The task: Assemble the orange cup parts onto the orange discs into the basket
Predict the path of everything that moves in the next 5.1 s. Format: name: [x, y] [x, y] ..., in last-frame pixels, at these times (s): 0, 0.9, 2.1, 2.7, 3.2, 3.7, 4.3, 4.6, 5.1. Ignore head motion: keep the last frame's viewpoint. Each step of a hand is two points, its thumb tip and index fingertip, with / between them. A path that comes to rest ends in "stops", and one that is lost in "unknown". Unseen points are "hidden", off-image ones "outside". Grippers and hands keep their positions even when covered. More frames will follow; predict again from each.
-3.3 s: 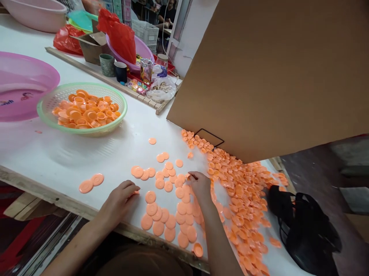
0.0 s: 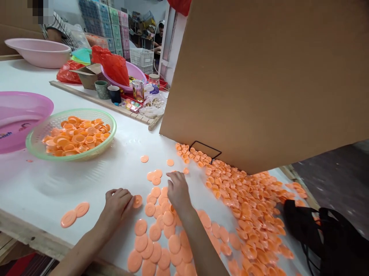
orange disc: [144, 159] [144, 159] [135, 165] stops
orange disc: [137, 201] [135, 199] [135, 199] [135, 199] [135, 199] [135, 199] [135, 199] [134, 198] [146, 192]
orange disc: [69, 219] [69, 219] [69, 219] [69, 219] [69, 219] [69, 219] [69, 219] [69, 219] [85, 215]
orange disc: [82, 209] [82, 209] [82, 209] [82, 209] [82, 209] [82, 209] [82, 209] [82, 209] [92, 200]
left hand: [131, 199]/[131, 205] [134, 176]/[143, 176] [133, 160]/[133, 161] [129, 198]/[129, 192] [107, 200]/[111, 195] [109, 206]/[112, 202] [111, 206]/[116, 200] [108, 223]/[112, 228] [67, 219]/[68, 214]
right hand: [170, 183]/[164, 174] [167, 180]/[161, 177] [171, 164]/[169, 164] [168, 192]/[166, 190] [172, 185]/[170, 188] [160, 189]/[161, 190] [128, 217]/[125, 224] [135, 203]/[130, 200] [83, 209]/[75, 207]

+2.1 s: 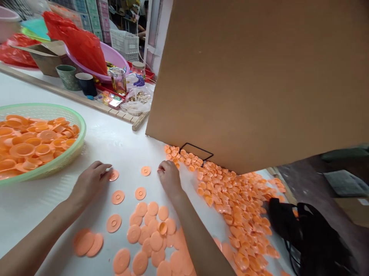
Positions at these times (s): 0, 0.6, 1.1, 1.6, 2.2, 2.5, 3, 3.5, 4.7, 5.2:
orange disc: [114, 223] [114, 223] [114, 223] [114, 223] [114, 223] [111, 221] [127, 210] stops
orange disc: [2, 275] [2, 275] [2, 275] [2, 275] [2, 275] [2, 275] [33, 263] [61, 252] [67, 250] [67, 250]
orange disc: [27, 253] [27, 253] [27, 253] [27, 253] [27, 253] [27, 253] [45, 237] [61, 223] [67, 221] [67, 221]
left hand: [110, 172]/[111, 172] [104, 222]/[105, 214] [70, 236]/[76, 225] [73, 244]/[78, 234] [77, 241]/[84, 230] [69, 271]/[76, 275] outside/[3, 266] [66, 241]/[76, 234] [118, 239]/[124, 233] [113, 256]/[116, 258]
right hand: [159, 172]/[156, 172] [154, 207]/[152, 207] [159, 200]/[157, 203] [145, 207]/[147, 209] [101, 254]/[96, 267] [111, 232]/[105, 229] [27, 258]/[13, 258] [129, 202]/[122, 203] [135, 231]/[129, 231] [141, 248]/[140, 247]

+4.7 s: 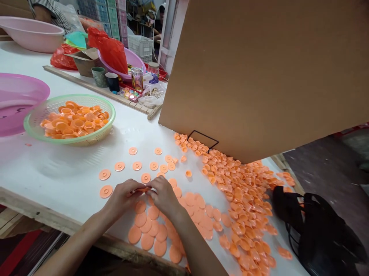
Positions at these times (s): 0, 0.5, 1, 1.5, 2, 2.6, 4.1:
left hand: [139, 189]/[144, 186] [135, 202]/[138, 203] [135, 206]/[138, 206] [143, 206]/[146, 209] [159, 194]/[162, 195] [150, 206]/[153, 210] [158, 217]/[163, 216]
right hand: [152, 188]/[147, 186] [155, 200]/[155, 198] [169, 193]/[162, 189] [165, 200]/[166, 199] [176, 184]/[174, 181] [181, 162]/[176, 159] [201, 188]/[197, 188]

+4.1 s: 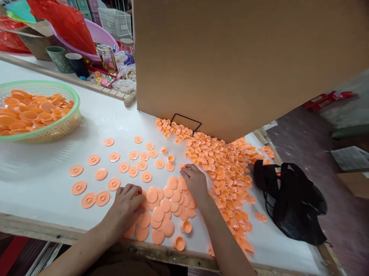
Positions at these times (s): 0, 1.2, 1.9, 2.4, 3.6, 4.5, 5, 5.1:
left hand: [139, 205]/[143, 204] [113, 215]/[118, 214] [106, 212]/[115, 206] [110, 206]/[111, 212] [126, 224]/[128, 231] [131, 152]/[136, 149] [141, 140]/[141, 141] [141, 140]/[141, 141]
right hand: [182, 171]/[179, 172] [152, 189]/[149, 193] [139, 216]/[138, 214] [148, 216]/[145, 224] [151, 227]/[146, 227] [157, 182]/[151, 181] [141, 137]/[142, 136] [139, 138]/[141, 136]

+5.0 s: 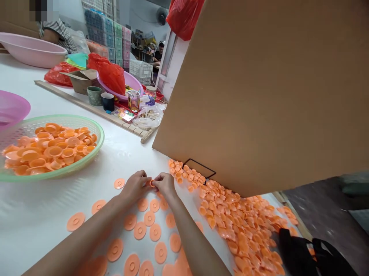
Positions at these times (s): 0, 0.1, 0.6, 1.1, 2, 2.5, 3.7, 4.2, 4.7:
orange disc: [150, 184] [149, 183] [150, 182] [150, 183] [143, 216] hidden hidden hidden hidden
orange disc: [161, 193] [161, 193] [161, 193] [161, 193] [161, 193] [161, 193] [162, 190] [141, 161] hidden
orange cup part: [153, 183] [152, 183] [152, 180] [151, 181] [145, 216] hidden hidden hidden hidden
orange cup part: hidden hidden hidden hidden hidden [191, 188] [164, 189] [143, 162] hidden
orange cup part: [176, 204] [176, 204] [176, 204] [176, 204] [176, 204] [176, 204] [176, 204] [176, 204] [166, 203]
left hand: [152, 185]/[151, 185] [152, 185]/[151, 185] [150, 181]/[151, 183] [149, 180]/[151, 181] [136, 209]/[140, 203] unknown
right hand: [153, 181]/[154, 181] [151, 181]/[154, 180] [151, 182]/[151, 180] [151, 181]/[151, 179] [144, 217]/[144, 212] [191, 189]/[188, 184] [165, 191]/[163, 190] [178, 199]/[175, 191] [170, 201]/[169, 201]

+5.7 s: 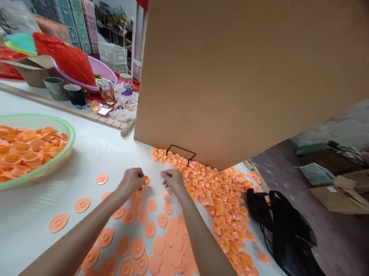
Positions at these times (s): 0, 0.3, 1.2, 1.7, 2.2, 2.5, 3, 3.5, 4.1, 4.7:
orange disc: [102, 179] [102, 179] [102, 179] [102, 179] [102, 179] [102, 179] [120, 180] [119, 178] [7, 146] hidden
orange disc: [146, 181] outside hidden hidden hidden hidden hidden hidden hidden hidden
orange disc: hidden [140, 190] [136, 190] [142, 189] [76, 142] hidden hidden hidden hidden hidden
orange cup part: [147, 180] outside hidden hidden hidden hidden hidden hidden hidden hidden
orange cup part: hidden [178, 174] [139, 188] [141, 186] [77, 141] hidden hidden hidden hidden hidden
orange cup part: hidden hidden hidden hidden hidden [149, 164] [123, 178] [120, 176] [8, 145] hidden
orange cup part: hidden hidden hidden hidden hidden hidden hidden hidden [172, 176] [157, 179]
left hand: [140, 176]/[141, 177] outside [128, 191]/[133, 190] [135, 187]/[137, 188] [71, 147]/[73, 144] [75, 163]/[79, 157] [116, 179]/[121, 180] [118, 178]/[118, 178] [8, 148]/[2, 141] [126, 191]/[130, 186]
right hand: [162, 177]/[160, 175] [181, 177]/[174, 169] [143, 187]/[140, 188] [143, 186]/[139, 187] [168, 162]/[164, 157] [148, 164]/[146, 164] [127, 176]/[125, 176] [124, 176]/[122, 177] [181, 177]/[175, 174] [155, 177]/[156, 176]

